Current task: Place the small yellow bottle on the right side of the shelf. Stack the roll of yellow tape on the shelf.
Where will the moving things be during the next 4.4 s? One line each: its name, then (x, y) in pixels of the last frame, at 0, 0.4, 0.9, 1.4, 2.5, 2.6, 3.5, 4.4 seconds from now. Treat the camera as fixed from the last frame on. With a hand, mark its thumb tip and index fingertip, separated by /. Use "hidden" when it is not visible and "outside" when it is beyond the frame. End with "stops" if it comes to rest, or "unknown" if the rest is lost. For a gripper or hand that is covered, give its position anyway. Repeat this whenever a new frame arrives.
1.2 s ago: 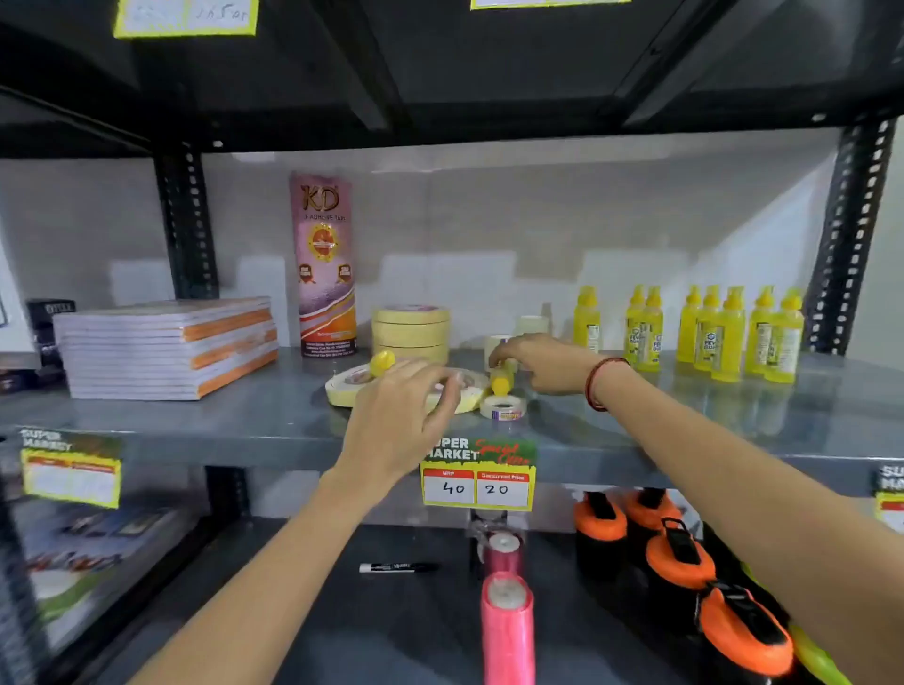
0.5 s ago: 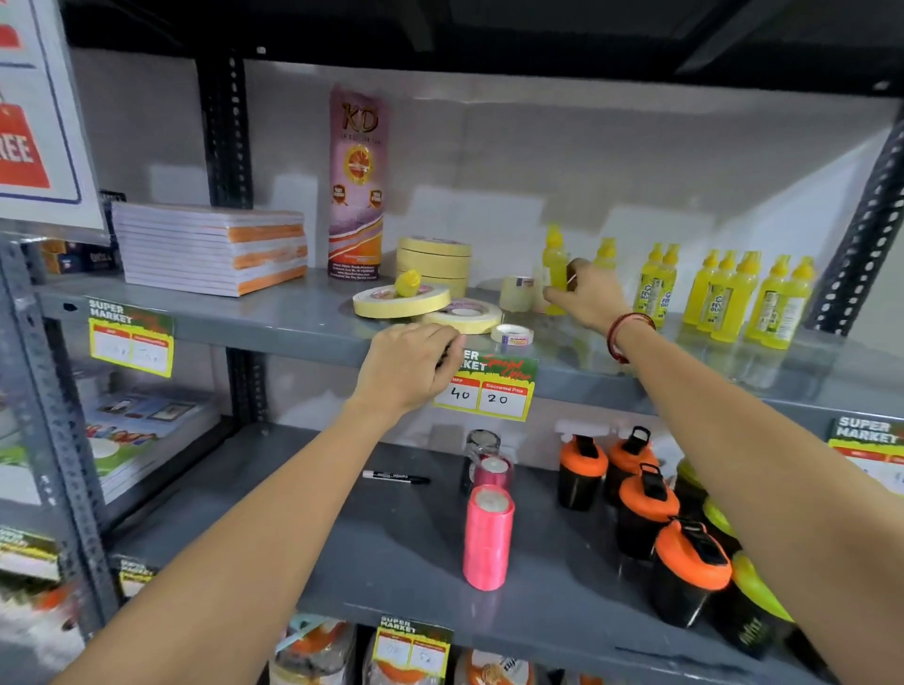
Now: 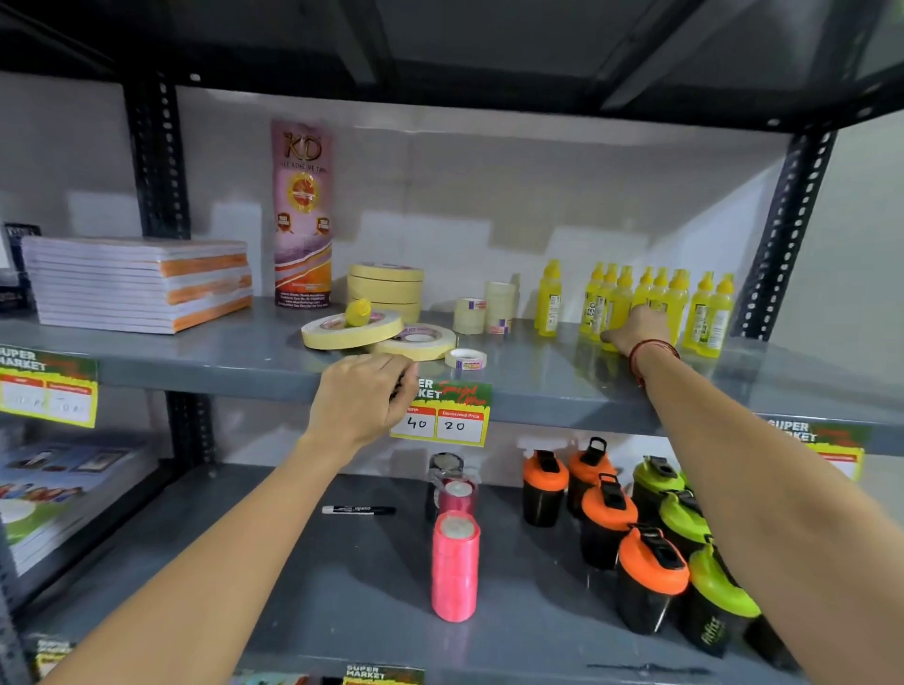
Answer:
small yellow bottle: (640, 305) (617, 307) stops
small yellow bottle: (357, 312) (357, 312) (353, 293) (553, 284) (558, 294) stops
yellow masking tape roll: (352, 331) (352, 331) (352, 331) (352, 331) (334, 329) (329, 329) (367, 258) (364, 254)
yellow masking tape roll: (415, 342) (415, 342) (415, 342) (415, 342) (415, 342) (415, 342) (415, 342) (403, 296)
left hand: (409, 358)/(399, 380) (409, 358)/(400, 376) (409, 360)/(395, 378) (406, 360)/(399, 379) (383, 357)/(368, 371) (367, 357)/(353, 372) (362, 351)/(361, 370) (362, 351)/(357, 372)
right hand: (604, 335)/(626, 338) (530, 262)/(540, 256) (348, 292)/(358, 294) (545, 275)/(567, 279) (348, 333)/(356, 326) (338, 334)/(348, 331) (358, 274)/(377, 262) (363, 285)/(386, 282)

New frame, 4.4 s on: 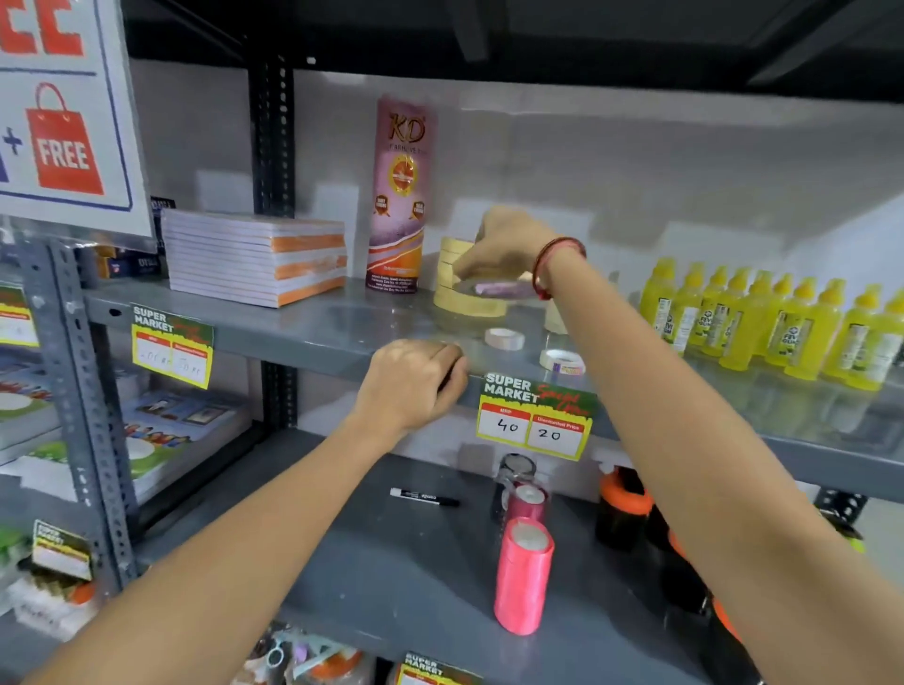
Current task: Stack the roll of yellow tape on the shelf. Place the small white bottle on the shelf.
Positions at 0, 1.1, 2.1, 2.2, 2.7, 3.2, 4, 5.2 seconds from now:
yellow masking tape roll: (501, 287) (473, 232) stops
small clear tape roll: (562, 363) (562, 363) (562, 363) (562, 363) (562, 363) (562, 363) (562, 363) (562, 289)
small clear tape roll: (504, 339) (504, 339) (566, 288) (566, 289) (563, 289) (562, 291) stops
right hand: (462, 272)/(486, 271) (462, 243)/(478, 244) (560, 297)/(575, 288) (560, 292)/(572, 288) (563, 307)/(558, 279) (557, 315)/(552, 278) (548, 278)/(561, 249) (549, 290)/(551, 262)

